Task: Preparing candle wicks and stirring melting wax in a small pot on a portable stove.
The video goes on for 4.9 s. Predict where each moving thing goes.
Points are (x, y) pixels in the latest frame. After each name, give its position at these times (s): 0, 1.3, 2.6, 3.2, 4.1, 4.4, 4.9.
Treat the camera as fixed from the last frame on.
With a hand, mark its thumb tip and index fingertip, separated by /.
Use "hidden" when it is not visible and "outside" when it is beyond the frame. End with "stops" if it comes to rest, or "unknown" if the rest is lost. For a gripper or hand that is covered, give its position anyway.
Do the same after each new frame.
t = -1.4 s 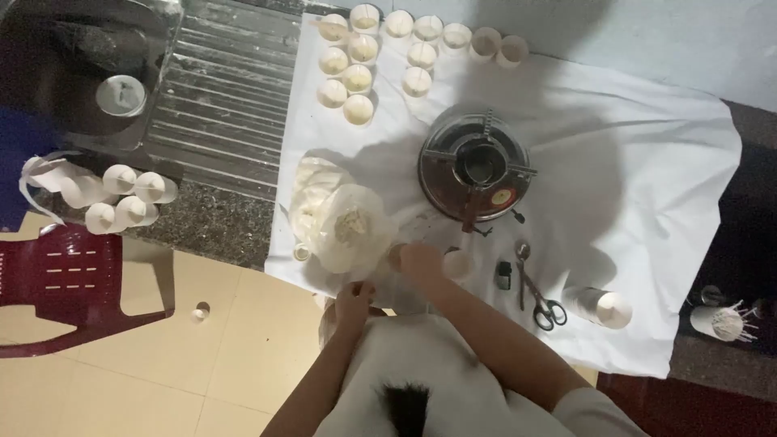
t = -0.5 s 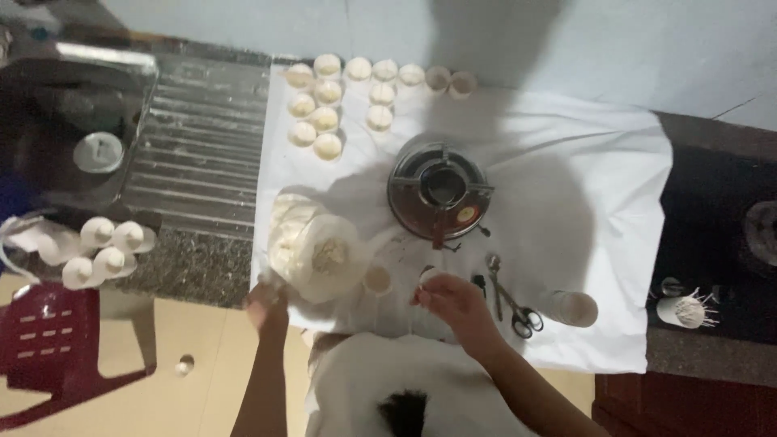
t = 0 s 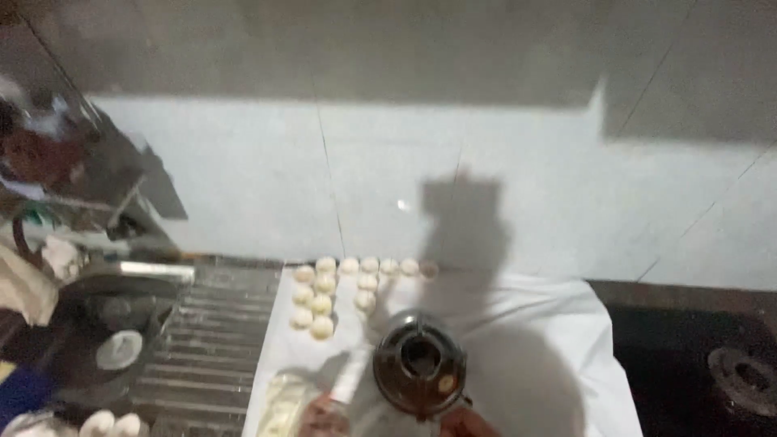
roll of adhesive dots with white backing strip: (330, 410) (355, 378) outside outside outside outside outside
white candle wick with metal tab: hidden hidden outside outside outside outside (403, 409)
left hand: (330, 394)/(324, 408) (383, 366)/(407, 346) (341, 422)/(364, 402) (341, 425)/(354, 403) (316, 426)/(334, 401) (310, 421)/(330, 400) (325, 409)/(334, 399)
right hand: (449, 394)/(446, 389) (446, 296)/(441, 296) (374, 434)/(370, 432) (367, 401)/(357, 414) (344, 405)/(339, 414) (342, 406)/(341, 403) (367, 400)/(367, 400)

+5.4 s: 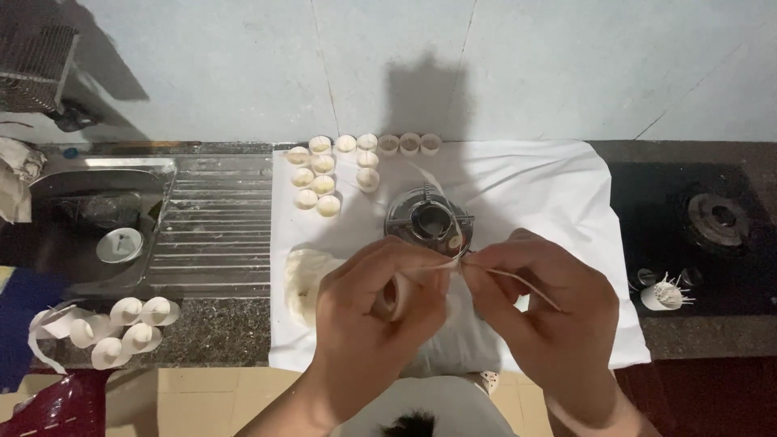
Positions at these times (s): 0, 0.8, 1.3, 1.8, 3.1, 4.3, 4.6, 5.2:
roll of adhesive dots with white backing strip: (391, 297) (413, 306) (388, 316) (380, 329) (281, 332) (302, 346) stops
white candle wick with metal tab: (512, 277) (485, 281) (429, 346) hidden hidden hidden hidden hidden
left hand: (433, 281)/(448, 268) (433, 278)/(446, 253) (408, 331)/(414, 338) (378, 330)/(376, 346) (290, 337)/(271, 330) (451, 359)/(447, 358) (461, 349)/(462, 345) (465, 346)/(467, 342)
right hand: (471, 271)/(475, 268) (449, 273)/(455, 248) (426, 342)/(416, 328) (434, 301)/(433, 301) (447, 318)/(448, 310) (452, 365)/(448, 374) (462, 358)/(455, 366) (466, 351)/(458, 359)

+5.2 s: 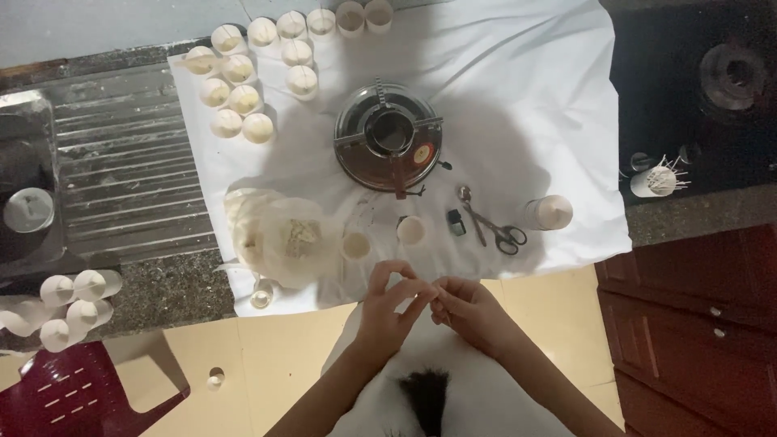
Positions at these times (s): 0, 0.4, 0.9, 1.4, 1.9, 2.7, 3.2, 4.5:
white candle wick with metal tab: hidden hidden hidden hidden hidden (476, 260) hidden (412, 249)
white paper cup: (410, 231) (410, 231) (410, 231) (410, 231) (410, 231) (452, 251) (443, 258) (411, 249)
left hand: (431, 291)/(432, 288) (426, 288)/(425, 288) (422, 286)/(420, 286) (416, 284)/(426, 290) (417, 262)/(395, 231) (459, 280)/(444, 229) (445, 289)/(432, 228) (414, 265)/(407, 236)
right hand: (435, 289)/(427, 296) (431, 288)/(425, 297) (429, 289)/(422, 296) (428, 285)/(423, 290) (462, 275)/(454, 279) (464, 259)/(465, 252) (442, 256)/(445, 256) (499, 267)/(513, 272)

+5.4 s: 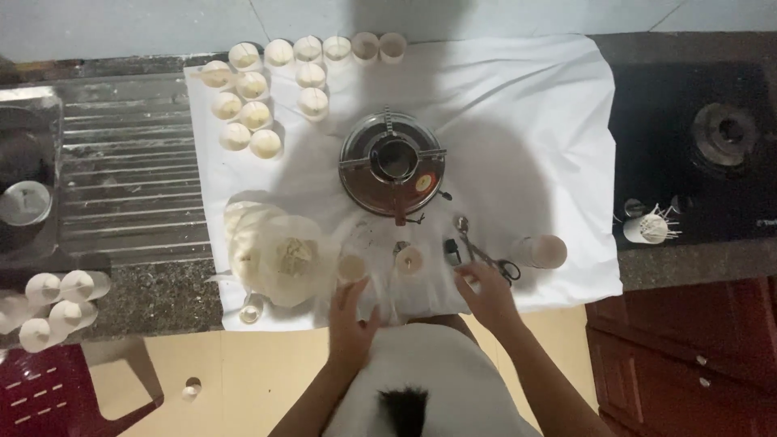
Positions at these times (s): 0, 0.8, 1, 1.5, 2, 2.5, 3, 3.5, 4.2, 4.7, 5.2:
flat wooden stick: hidden (337, 298) (338, 287) (335, 303) (407, 271) (406, 264) stops
left hand: (377, 308)/(369, 279) (331, 326)/(333, 313) (340, 306)/(334, 302) (332, 323)/(328, 325) (396, 292)/(397, 290) (399, 286)/(398, 284) (400, 283)/(399, 281) (399, 280)/(400, 277) (403, 278)/(402, 276) (402, 274)/(398, 271) (375, 327)/(375, 322)
right hand: (457, 275)/(457, 272) (419, 227)/(420, 211) (425, 233)/(426, 219) (433, 253)/(433, 239) (435, 272)/(433, 268) (412, 263)/(413, 260) (410, 261)/(413, 257) (411, 262)/(411, 257) (426, 260)/(426, 246) (425, 226)/(423, 217) (424, 217)/(429, 216)

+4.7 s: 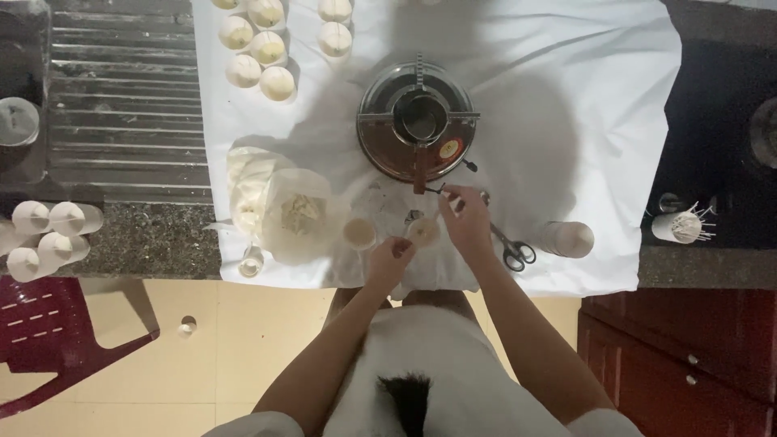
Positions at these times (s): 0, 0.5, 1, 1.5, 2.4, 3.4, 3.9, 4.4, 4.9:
small metal pot with wooden handle: (419, 118) (419, 117) (418, 117) (469, 162) (453, 237) (449, 236) (448, 235) (438, 238) (436, 238)
left hand: (413, 247)/(409, 243) (380, 300)/(379, 294) (338, 319)/(340, 312) (334, 314)/(337, 309) (332, 308)/(341, 304) stops
right hand: (445, 200)/(444, 189) (446, 190)/(451, 189) (455, 158)/(446, 162) (500, 236)/(499, 225) (483, 286)/(478, 287) (475, 287)/(484, 283) (474, 291)/(484, 284) stops

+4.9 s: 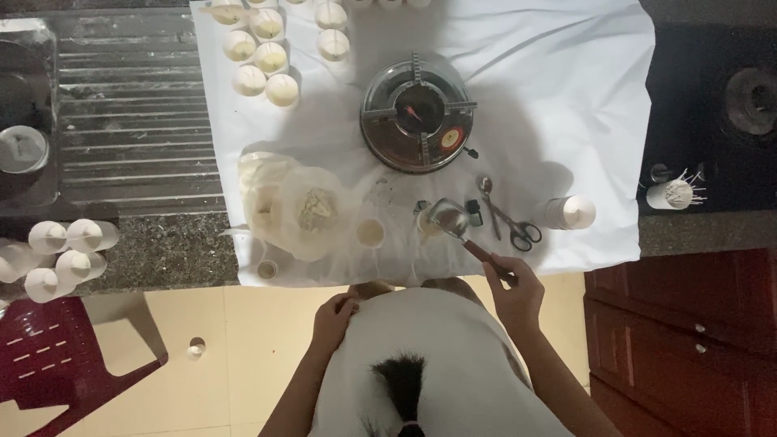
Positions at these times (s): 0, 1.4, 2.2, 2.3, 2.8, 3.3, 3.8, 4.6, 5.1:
small metal pot with wooden handle: (448, 217) (420, 105) stops
left hand: (351, 299)/(355, 294) (334, 307)/(343, 308) (331, 307)/(342, 310) (331, 307)/(341, 310) (330, 309)/(341, 311) (338, 305)/(345, 308) (394, 280)/(391, 272) (432, 283)/(402, 263) (448, 242)/(411, 213)
right hand: (485, 266)/(495, 259) (454, 133)/(446, 142) (431, 173)/(435, 175) (430, 176)/(436, 176) (421, 197)/(433, 188) (436, 255)/(444, 241) (465, 285)/(468, 277) (496, 293)/(489, 291) (514, 290)/(505, 290)

